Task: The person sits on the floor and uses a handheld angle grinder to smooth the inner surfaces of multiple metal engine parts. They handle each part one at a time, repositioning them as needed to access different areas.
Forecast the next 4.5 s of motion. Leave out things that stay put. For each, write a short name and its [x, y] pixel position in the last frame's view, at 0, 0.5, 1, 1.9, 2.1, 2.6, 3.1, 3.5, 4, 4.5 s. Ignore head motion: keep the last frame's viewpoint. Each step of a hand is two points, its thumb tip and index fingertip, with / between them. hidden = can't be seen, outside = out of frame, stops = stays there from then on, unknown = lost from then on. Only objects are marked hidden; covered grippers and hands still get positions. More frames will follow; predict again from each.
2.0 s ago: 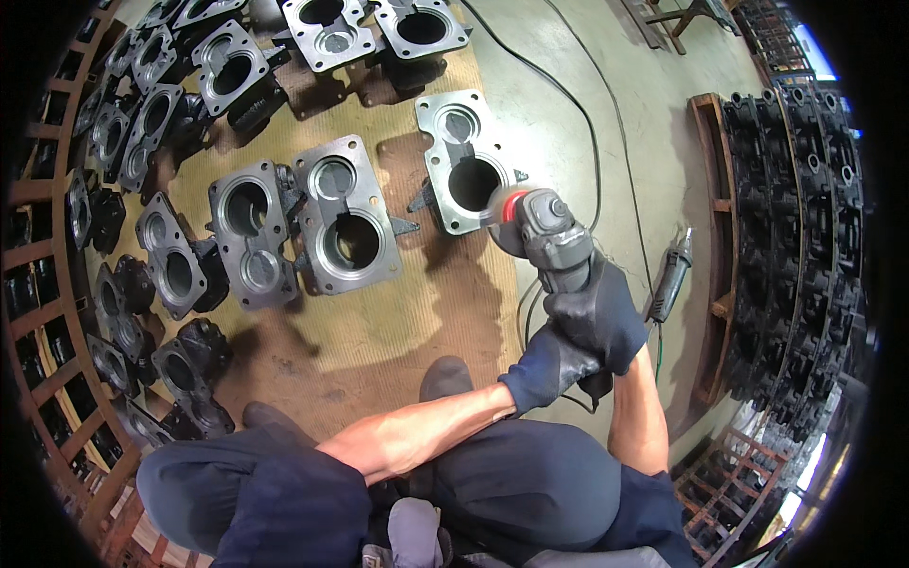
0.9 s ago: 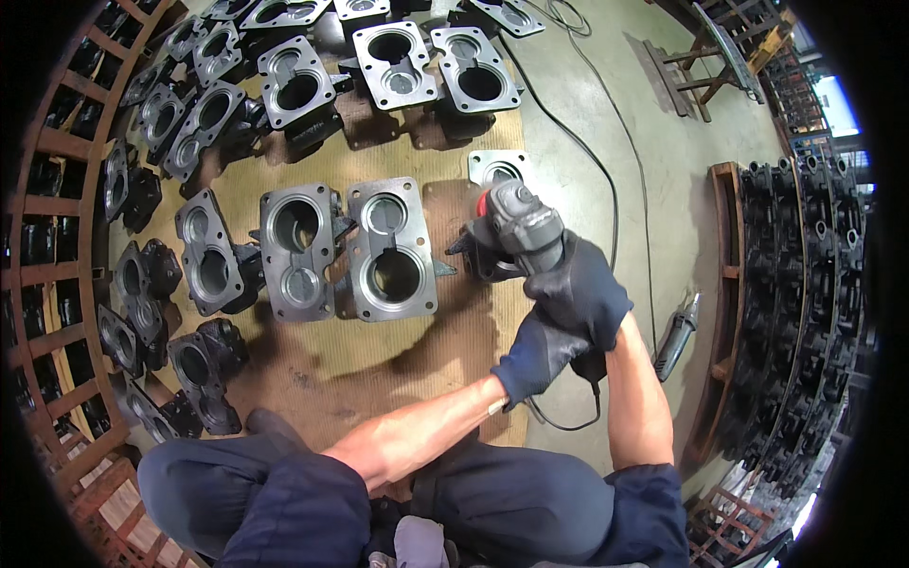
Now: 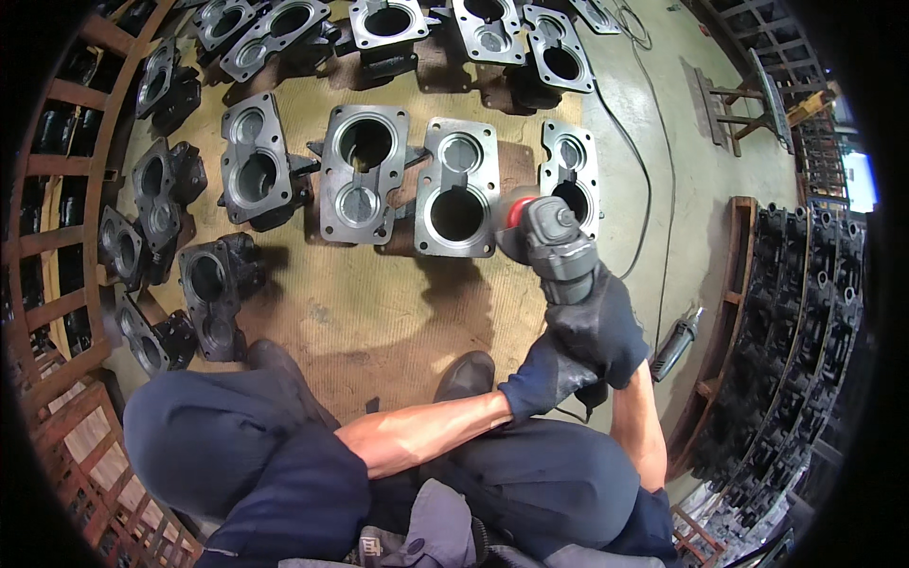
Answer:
left hand: [598, 375]/[599, 348] [589, 349]/[586, 316] [602, 310]/[595, 268] [585, 251]/[572, 211] [585, 287]/[569, 243] [576, 260]/[565, 222] [577, 264]/[567, 228] [575, 339]/[563, 295] [573, 272]/[564, 233] [574, 369]/[567, 335]
right hand: [556, 309]/[565, 280] [538, 288]/[541, 263] [544, 263]/[542, 248] [503, 192]/[508, 170] [503, 238]/[507, 212] [493, 207]/[500, 179] [495, 214]/[498, 187] [503, 278]/[508, 241] [494, 222]/[502, 193] [501, 320]/[512, 284]

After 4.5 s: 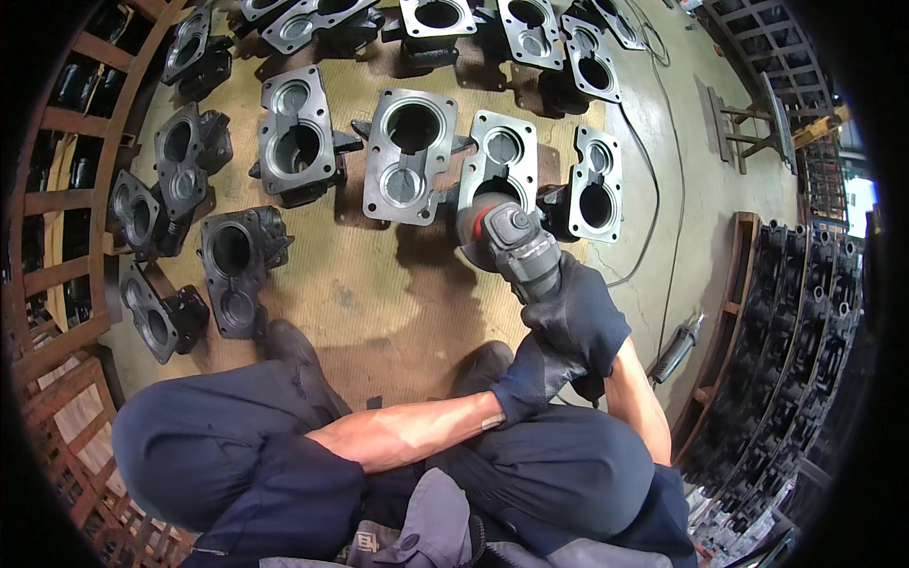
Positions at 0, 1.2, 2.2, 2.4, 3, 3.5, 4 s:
left hand: [594, 358]/[586, 327] [581, 307]/[574, 274] [593, 374]/[588, 339] [587, 361]/[581, 329] [592, 380]/[593, 355] [602, 339]/[600, 311] [593, 375]/[596, 351]
right hand: [533, 306]/[541, 273] [518, 259]/[526, 228] [539, 323]/[551, 290] [526, 318]/[540, 283] [555, 323]/[568, 299] [566, 273]/[571, 252] [564, 303]/[570, 284]

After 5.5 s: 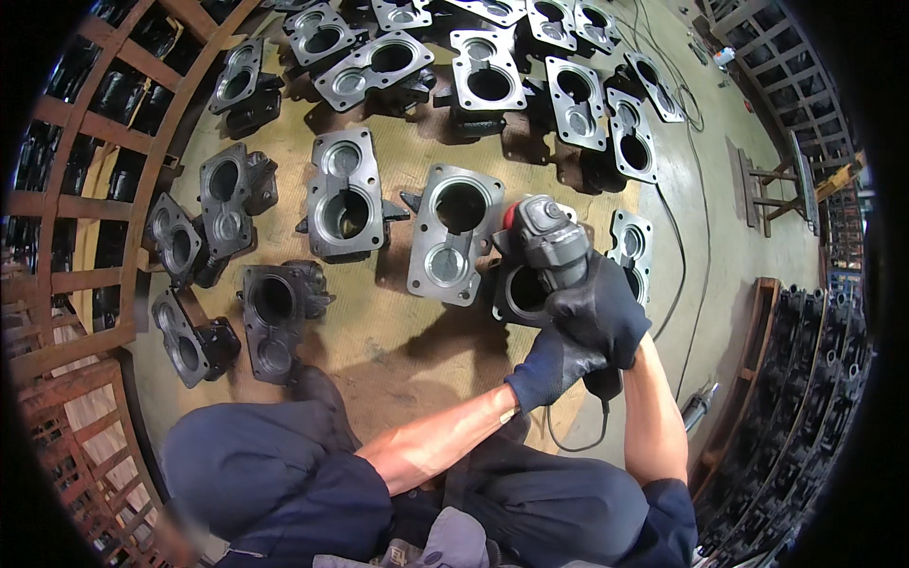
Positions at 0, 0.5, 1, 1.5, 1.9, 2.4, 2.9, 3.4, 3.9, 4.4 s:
left hand: [612, 353]/[608, 316] [582, 302]/[573, 264] [575, 304]/[564, 268] [573, 281]/[566, 257] [578, 367]/[574, 332] [567, 284]/[564, 269] [570, 306]/[569, 289] [575, 379]/[571, 350] [600, 404]/[592, 367] [609, 412]/[604, 372]
right hand: [560, 302]/[563, 272] [504, 248]/[513, 221] [494, 252]/[505, 227] [498, 235]/[508, 212] [502, 331]/[507, 293] [494, 240]/[501, 217] [495, 262]/[503, 236] [496, 349]/[510, 309] [529, 370]/[539, 334] [542, 374]/[556, 336]

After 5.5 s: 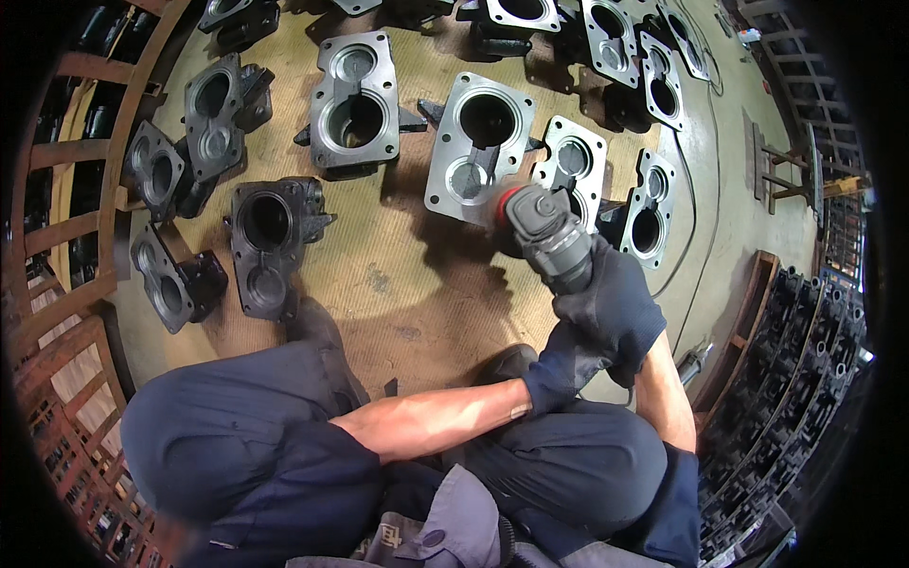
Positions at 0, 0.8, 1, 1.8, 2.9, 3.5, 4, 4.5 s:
left hand: [611, 342]/[615, 309] [606, 320]/[607, 298] [600, 321]/[615, 298] [627, 342]/[625, 310] [635, 266]/[635, 233] [583, 276]/[585, 253] [677, 200]/[677, 171] [552, 127]/[555, 98]
right hand: [562, 300]/[572, 256] [556, 298]/[566, 258] [559, 300]/[570, 256] [578, 304]/[585, 263] [580, 218]/[581, 189] [539, 237]/[541, 205] [611, 134]/[609, 101] [390, 53]/[416, 21]

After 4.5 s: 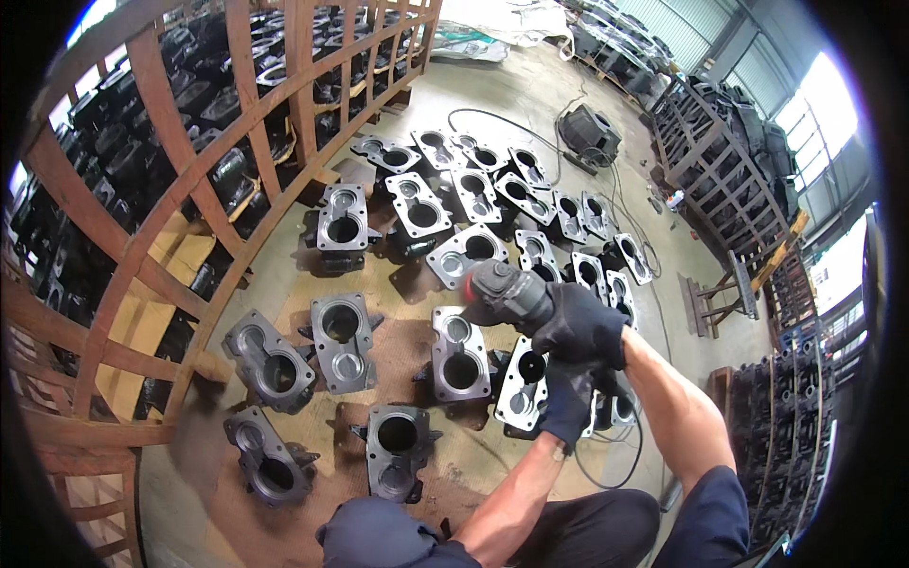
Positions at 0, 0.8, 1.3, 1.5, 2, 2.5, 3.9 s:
left hand: [592, 369]/[592, 354] [555, 400]/[539, 381] [560, 397]/[548, 380] [559, 398]/[548, 381] [548, 392]/[533, 374] [546, 391]/[535, 375] [573, 395]/[564, 380]
right hand: [535, 345]/[533, 319] [525, 379]/[516, 350] [526, 381]/[522, 350] [521, 381]/[517, 350] [520, 377]/[515, 354] [518, 376]/[513, 352] [525, 376]/[521, 350]

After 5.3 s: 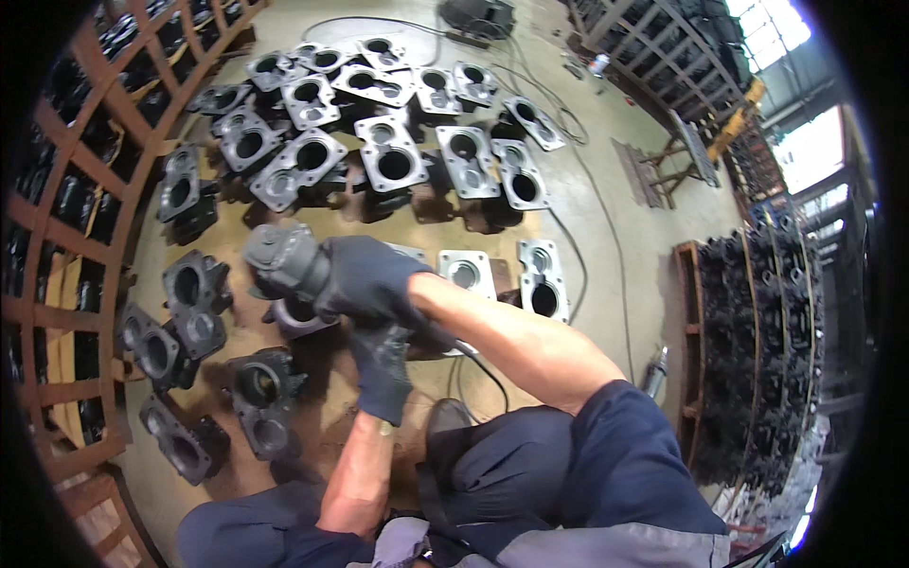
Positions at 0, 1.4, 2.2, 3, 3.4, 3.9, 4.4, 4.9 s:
left hand: [398, 318]/[391, 302] [489, 368]/[478, 348] [488, 322]/[464, 297] [457, 293]/[451, 279] [450, 269]/[449, 257] [458, 270]/[454, 258] [479, 298]/[464, 277] [477, 304]/[456, 287]
right hand: [333, 310]/[332, 281] [400, 336]/[410, 304] [405, 314]/[403, 291] [373, 288]/[369, 265] [371, 263]/[364, 244] [375, 256]/[369, 243] [384, 290]/[376, 268] [392, 303]/[381, 279]

